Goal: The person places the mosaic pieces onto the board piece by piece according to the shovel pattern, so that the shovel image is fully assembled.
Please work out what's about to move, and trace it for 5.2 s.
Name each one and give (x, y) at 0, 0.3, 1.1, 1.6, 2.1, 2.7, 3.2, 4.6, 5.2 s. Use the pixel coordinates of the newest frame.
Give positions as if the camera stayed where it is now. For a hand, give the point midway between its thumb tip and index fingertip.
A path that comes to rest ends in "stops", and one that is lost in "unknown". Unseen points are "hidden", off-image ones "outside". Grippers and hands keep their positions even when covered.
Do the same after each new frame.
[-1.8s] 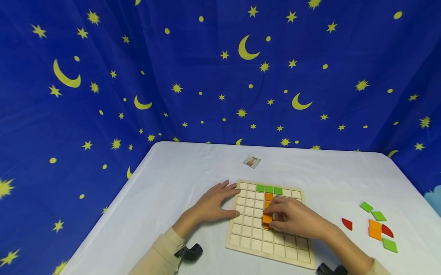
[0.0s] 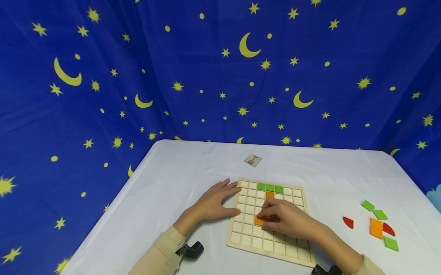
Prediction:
right hand: (257, 224) (260, 220) (291, 215) (308, 217) (330, 216) (358, 219) (371, 223) (375, 226) (367, 221)

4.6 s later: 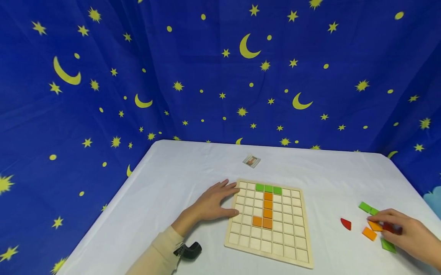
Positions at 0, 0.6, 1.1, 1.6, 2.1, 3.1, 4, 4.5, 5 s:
orange square tile: (375, 225) (369, 220) (350, 219) (335, 219) (322, 218) (295, 220) (279, 225) stops
right hand: (373, 228) (365, 223) (346, 220) (331, 219) (320, 219) (292, 221) (275, 225) stops

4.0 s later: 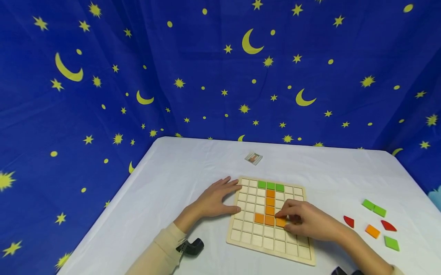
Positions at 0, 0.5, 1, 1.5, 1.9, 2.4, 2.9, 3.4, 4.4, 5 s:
orange square tile: (373, 231) (373, 231) (373, 231) (373, 231) (373, 231) (373, 231) (373, 231) (373, 231) (366, 227) (345, 221)
right hand: (277, 223) (277, 225) (276, 223) (279, 224) (289, 225) (316, 221) (343, 223) (362, 227) (363, 229) (340, 222)

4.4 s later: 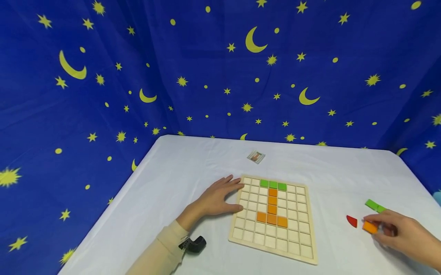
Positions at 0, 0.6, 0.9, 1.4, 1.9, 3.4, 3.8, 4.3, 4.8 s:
orange square tile: (370, 228) (349, 221) (338, 220) (324, 219) (308, 218) (274, 227) (272, 230) stops
right hand: (367, 229) (343, 222) (334, 219) (321, 220) (305, 219) (270, 229) (268, 232) (267, 232) (279, 224)

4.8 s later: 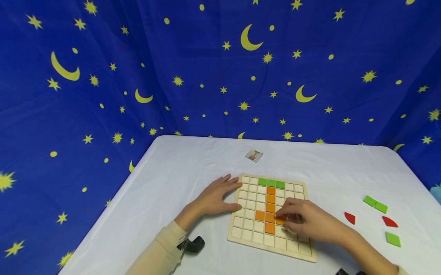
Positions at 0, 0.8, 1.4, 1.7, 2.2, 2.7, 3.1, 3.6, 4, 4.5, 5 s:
green square tile: (370, 201) (370, 201) (370, 201) (370, 201) (371, 202) (370, 203) (365, 202) (341, 200) (320, 204) (302, 207) (289, 212)
right hand: (277, 223) (317, 208) (343, 202) (355, 202) (370, 205) (366, 204) (360, 203) (336, 201) (316, 204) (299, 208) (287, 212)

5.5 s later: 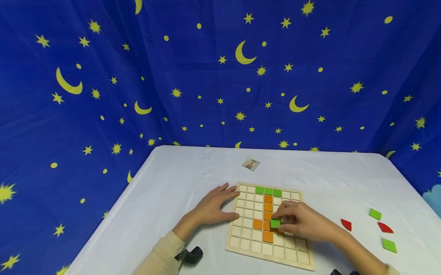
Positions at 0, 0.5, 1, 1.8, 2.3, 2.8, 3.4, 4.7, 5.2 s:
green square tile: (276, 224) (267, 228) (259, 233) stops
right hand: (274, 224) (264, 229) (257, 235) (252, 235) (254, 235) (254, 237) (264, 231) (313, 216) (332, 212)

